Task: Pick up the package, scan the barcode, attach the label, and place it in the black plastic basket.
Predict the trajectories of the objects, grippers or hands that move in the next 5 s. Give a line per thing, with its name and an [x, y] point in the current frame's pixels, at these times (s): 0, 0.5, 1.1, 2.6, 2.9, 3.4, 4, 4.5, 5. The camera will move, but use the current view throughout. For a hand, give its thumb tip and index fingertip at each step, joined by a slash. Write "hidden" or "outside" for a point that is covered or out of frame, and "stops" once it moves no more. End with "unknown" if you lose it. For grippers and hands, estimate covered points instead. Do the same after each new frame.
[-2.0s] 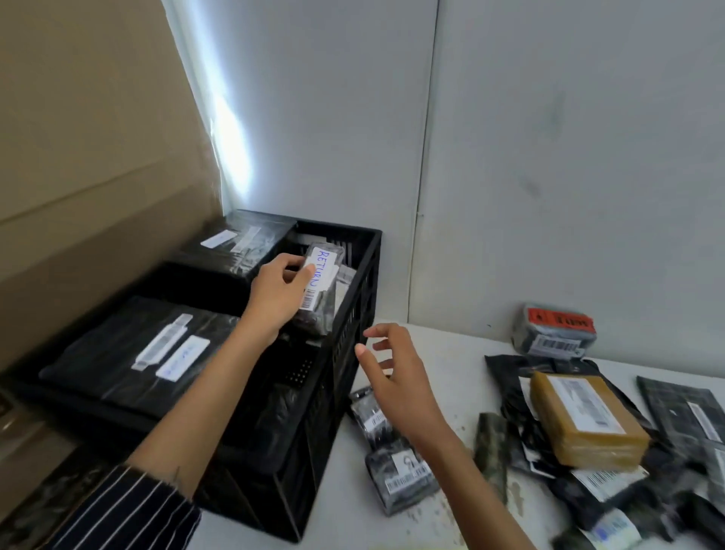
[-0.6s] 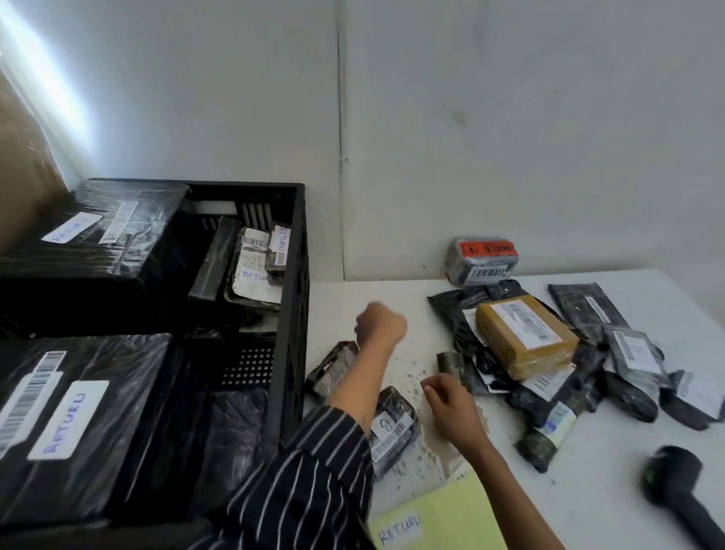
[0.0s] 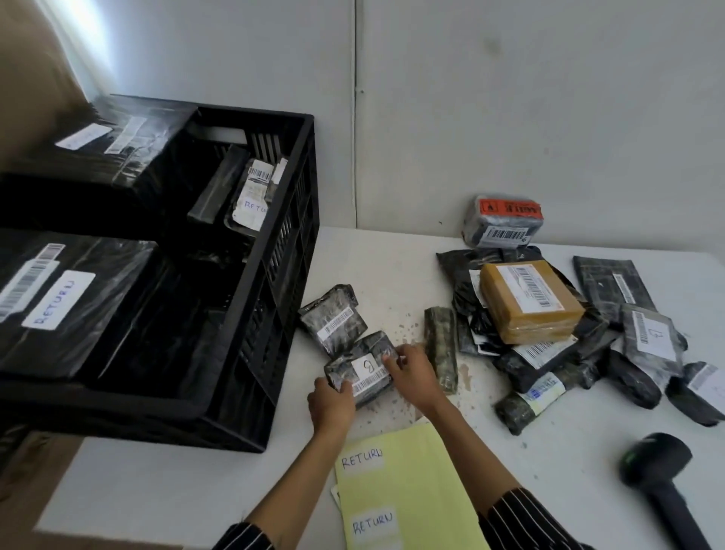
gray rectangular wrapped package: [362, 369] [510, 454] [560, 475] [562, 471] [554, 471] stops
black handheld barcode scanner: [663, 482] [663, 482] [657, 482] [652, 489] [653, 485] [669, 499] stops
left hand: [345, 377]/[333, 386] [463, 440]/[447, 428] [518, 468]/[494, 451] [532, 467]/[522, 467] [518, 469]/[501, 460] outside/[379, 460] outside/[377, 468] stops
right hand: [382, 354]/[390, 358] [544, 447]/[534, 438] [655, 522]/[674, 519] [637, 511]/[666, 507] [635, 527]/[675, 509] [413, 532]/[404, 511] [391, 527]/[392, 510] [395, 520]/[395, 511] [394, 517]/[394, 508]

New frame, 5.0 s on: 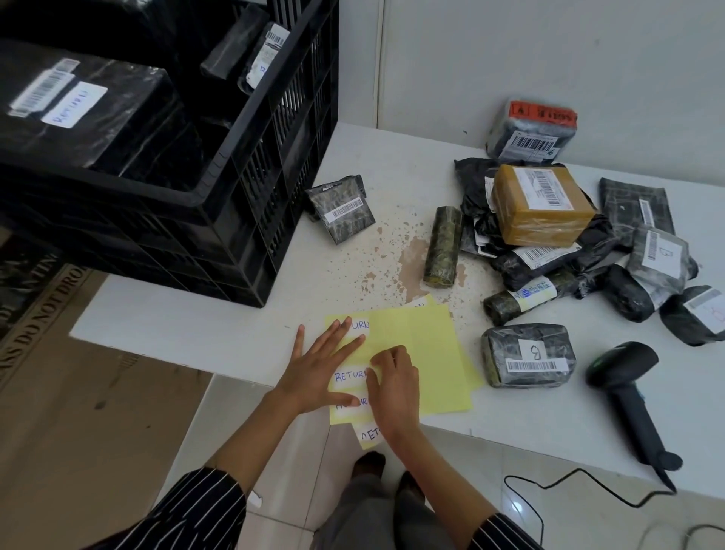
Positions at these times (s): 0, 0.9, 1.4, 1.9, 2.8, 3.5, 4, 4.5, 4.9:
gray rectangular wrapped package: [528, 356] [528, 356] [530, 357] [526, 353] [519, 355] [477, 310] [259, 58] [202, 96] [212, 196]
white RETURN label: [352, 375] [517, 350] [531, 345] [525, 346] [520, 347] [472, 295] [232, 35] [188, 99] [206, 198]
left hand: [363, 402]/[363, 331] [426, 366]/[421, 325] [515, 378]/[515, 323] [516, 379]/[504, 323] [489, 330]/[486, 329] [438, 260]/[448, 239] [108, 53]/[105, 16] [101, 84]/[126, 59] [68, 63]/[127, 54]
right hand: [373, 375]/[373, 367] [537, 348]/[537, 352] [540, 340]/[541, 341] [513, 329]/[549, 324] [556, 335]/[548, 336] [514, 297]/[510, 276] [317, 40]/[311, 16] [205, 58]/[212, 59] [222, 159]/[223, 159]

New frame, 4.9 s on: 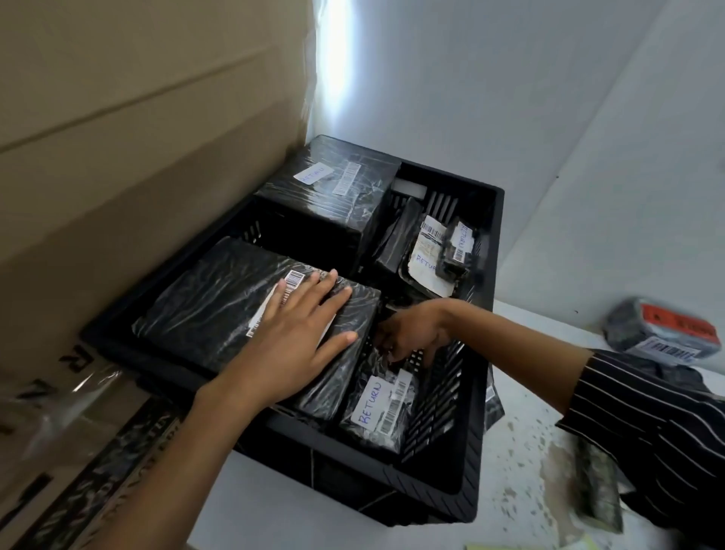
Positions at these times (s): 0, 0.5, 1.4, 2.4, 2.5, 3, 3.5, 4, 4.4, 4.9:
dark olive cylindrical package: [598, 485] [598, 485] [604, 474] outside outside outside outside outside outside outside
left hand: [352, 333]/[352, 278] [375, 338]/[371, 293] [620, 520]/[596, 492] outside outside outside outside outside outside outside
right hand: [389, 358]/[377, 345] [418, 308]/[411, 308] [627, 520]/[623, 510] outside outside outside outside outside outside outside

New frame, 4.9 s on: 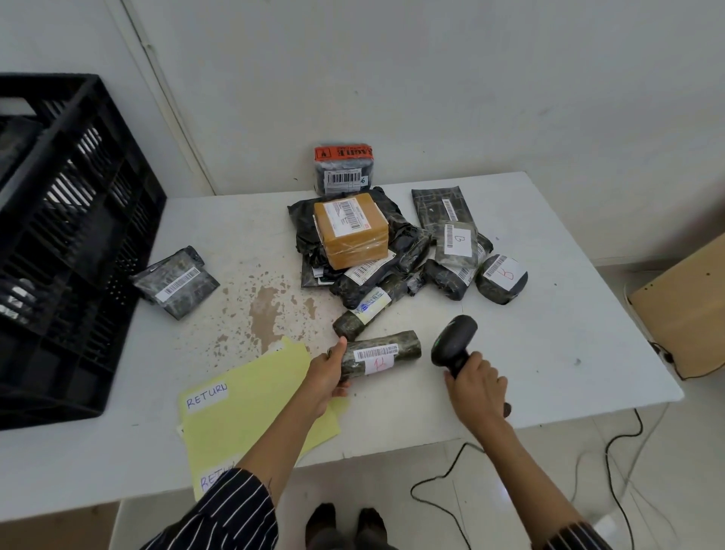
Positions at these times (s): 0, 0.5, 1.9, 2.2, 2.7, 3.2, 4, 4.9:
white RETURN label: [206, 396] [206, 396] [206, 396] [206, 396] [208, 399] [201, 385] [371, 353] [368, 356]
left hand: [345, 337]/[353, 359] [316, 360]/[307, 358] [232, 432]/[183, 406] [228, 452]/[214, 423] [220, 446]/[224, 425] [220, 481]/[218, 441] [355, 385]/[345, 337] [350, 377]/[343, 337]
right hand: [450, 370]/[470, 369] [431, 370]/[455, 338] [222, 397]/[223, 384] [227, 386]/[228, 375] [233, 385]/[228, 387] [229, 370]/[222, 371] [389, 342]/[387, 347] [345, 353]/[383, 336]

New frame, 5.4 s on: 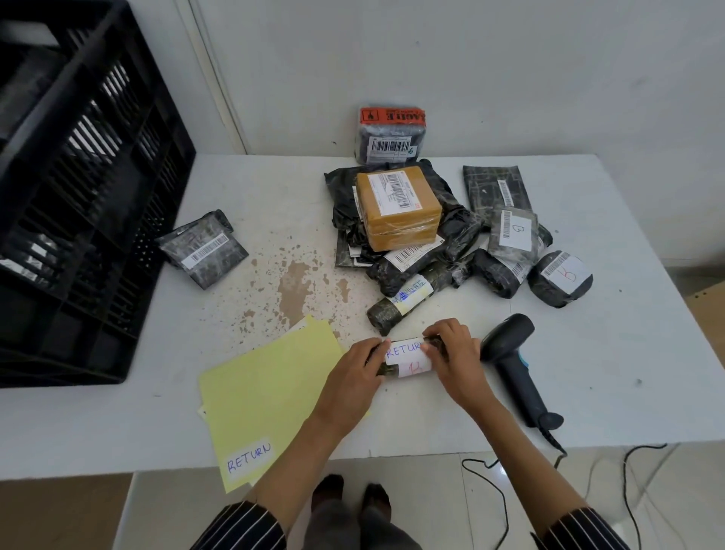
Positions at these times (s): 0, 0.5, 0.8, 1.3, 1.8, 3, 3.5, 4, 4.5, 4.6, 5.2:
dark olive cylindrical package: [410, 356] [413, 352] [411, 355] [345, 308] [27, 120] [54, 76] stops
yellow-brown taped box: [398, 206] [398, 206] [398, 206] [398, 206] [398, 206] [398, 206] [394, 206] [404, 202] [415, 317] [415, 333] [420, 358]
white RETURN label: [406, 349] [404, 351] [405, 349] [345, 294] [66, 107] [78, 78] [78, 78] hidden hidden hidden hidden
left hand: [377, 394]/[384, 350] [398, 357]/[386, 343] [398, 367]/[384, 333] [314, 322]/[298, 255] [1, 105]/outside [105, 11]/[114, 19] [361, 203]/[357, 215] [380, 219]/[368, 206] [381, 307]/[376, 300] [386, 335]/[378, 328] [400, 367]/[383, 356]
right hand: [420, 342]/[423, 337] [411, 359]/[414, 336] [415, 371]/[422, 335] [361, 346]/[376, 314] [16, 180]/[53, 142] [174, 152]/[178, 148] [426, 211]/[452, 222] [420, 212]/[431, 222] [451, 298]/[453, 293] [450, 309]/[449, 302] [448, 332]/[457, 322]

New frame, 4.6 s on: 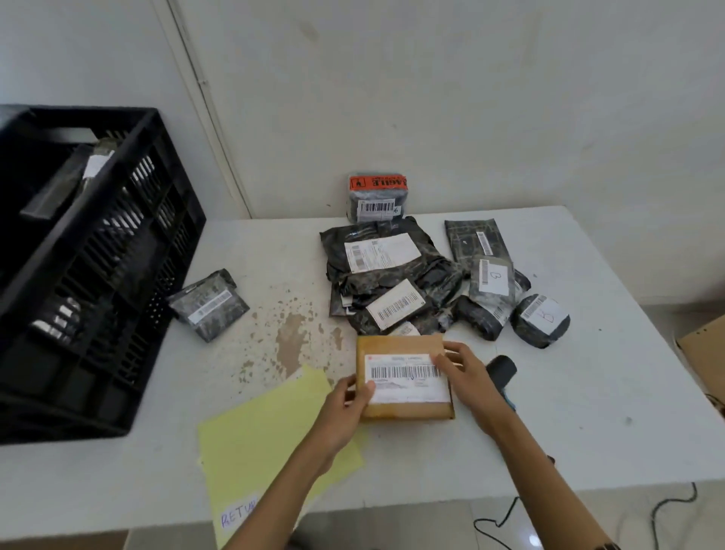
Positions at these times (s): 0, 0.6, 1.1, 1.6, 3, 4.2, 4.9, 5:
yellow-brown taped box: [404, 378] [412, 403] [405, 406] [412, 405] [415, 376] [422, 372] stops
black handheld barcode scanner: [502, 383] [502, 383] [510, 406] [497, 399] [440, 457] [444, 452] stops
left hand: [374, 379]/[368, 373] [390, 411]/[375, 401] [389, 429]/[361, 372] [391, 456]/[374, 360] [394, 426]/[380, 333] [394, 421]/[389, 331] stops
right hand: [434, 352]/[434, 346] [435, 376]/[445, 365] [476, 398]/[478, 372] [476, 424]/[496, 415] [420, 488]/[428, 497] [421, 477]/[430, 481] stops

